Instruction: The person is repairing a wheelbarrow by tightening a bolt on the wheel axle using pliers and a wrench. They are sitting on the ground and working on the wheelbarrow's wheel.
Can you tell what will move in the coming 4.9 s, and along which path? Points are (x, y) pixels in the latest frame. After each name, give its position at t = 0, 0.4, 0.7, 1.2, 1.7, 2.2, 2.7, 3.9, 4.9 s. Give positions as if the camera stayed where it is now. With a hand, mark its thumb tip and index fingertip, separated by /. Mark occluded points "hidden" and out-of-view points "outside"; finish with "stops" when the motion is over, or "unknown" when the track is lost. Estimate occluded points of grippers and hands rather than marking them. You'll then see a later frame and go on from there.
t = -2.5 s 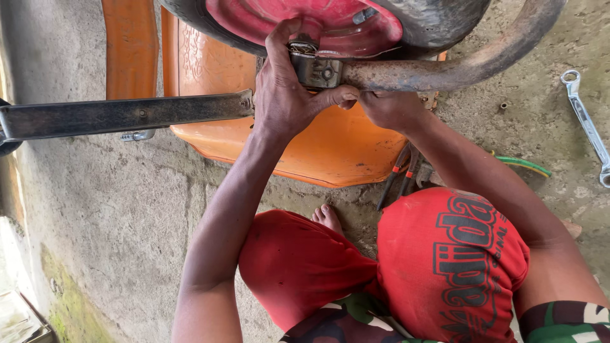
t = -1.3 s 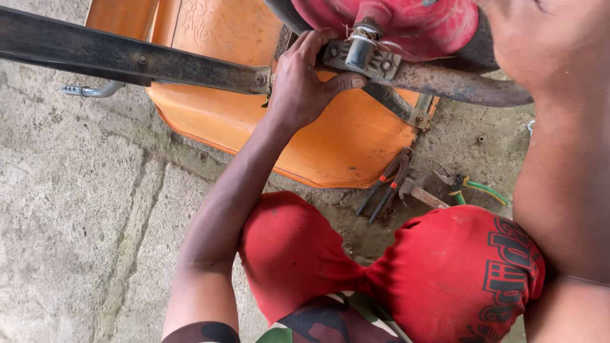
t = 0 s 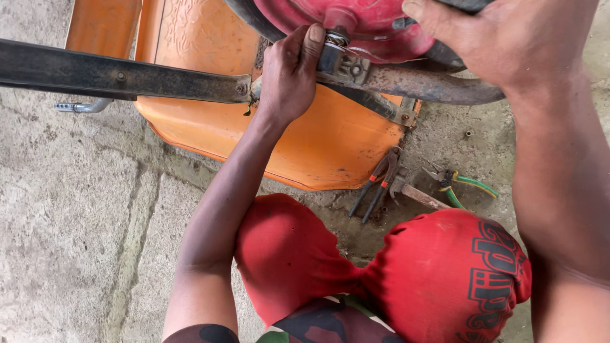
pincers with black and orange handles: (378, 183) (378, 183) (378, 183) (378, 183) (378, 183) (378, 183) (378, 183) (376, 194) (314, 120)
hammer with wooden handle: (422, 196) (422, 196) (422, 196) (422, 196) (422, 196) (422, 196) (422, 196) (454, 207) (577, 183)
left hand: (320, 25)/(319, 47) (316, 32)/(321, 47) (320, 37)/(317, 34) (347, 105)/(362, 54) (333, 102)/(338, 62) (321, 98)/(320, 70) (355, 124)/(347, 117) (372, 200)/(381, 192) (327, 133)/(309, 127)

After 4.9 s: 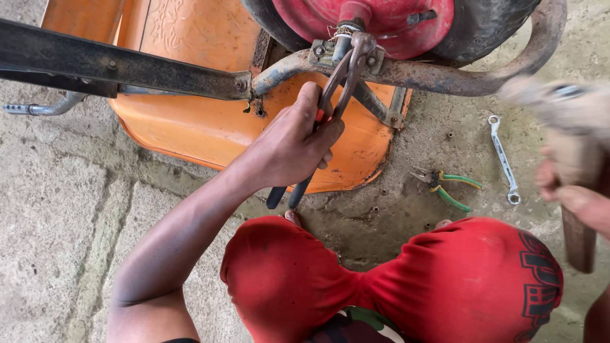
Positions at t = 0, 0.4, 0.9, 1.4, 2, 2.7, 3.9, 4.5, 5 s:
pincers with black and orange handles: (326, 112) (339, 97) (343, 89) (341, 93) (298, 76) (293, 78) (284, 79) (326, 125) (352, 216)
hammer with wooden handle: (577, 162) (560, 136) (509, 66) (530, 59) (550, 52) (422, 66) outside (483, 173) (445, 204)
left hand: (335, 126)/(317, 122) (331, 118)/(322, 107) (330, 119)/(326, 106) (338, 115)/(330, 105) (306, 91)/(298, 89) (298, 105)/(290, 93) (296, 99)/(292, 93) (333, 153)/(321, 145) (346, 224)/(336, 219)
right hand: (546, 181)/(537, 160) (558, 152)/(545, 102) (488, 86)/(492, 14) (540, 79)/(533, 49) (542, 80)/(524, 78) (396, 55)/outside (602, 37)/(585, 72) (485, 192)/(470, 161) (421, 210)/(411, 187)

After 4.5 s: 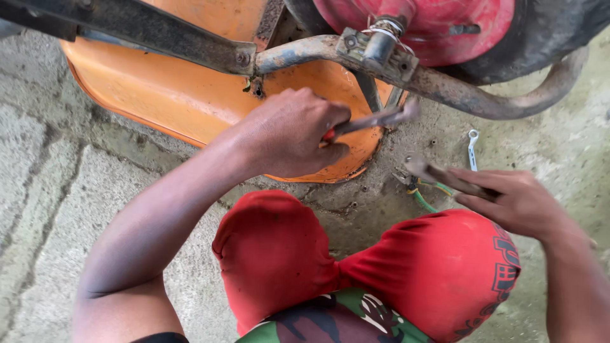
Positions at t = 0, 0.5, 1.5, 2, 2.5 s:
pincers with black and orange handles: (351, 128) (330, 208) (368, 202) (377, 192) (377, 192)
hammer with wooden handle: (462, 185) (416, 205) (438, 220) stops
left hand: (337, 151)/(324, 140) (319, 214)/(309, 207) (361, 94)/(367, 56) (350, 91)/(369, 55) (350, 82)/(366, 61)
right hand: (461, 203)/(453, 172) (393, 208)/(387, 185) (363, 194)/(366, 194) (371, 175)/(384, 165) (339, 94)/(338, 95)

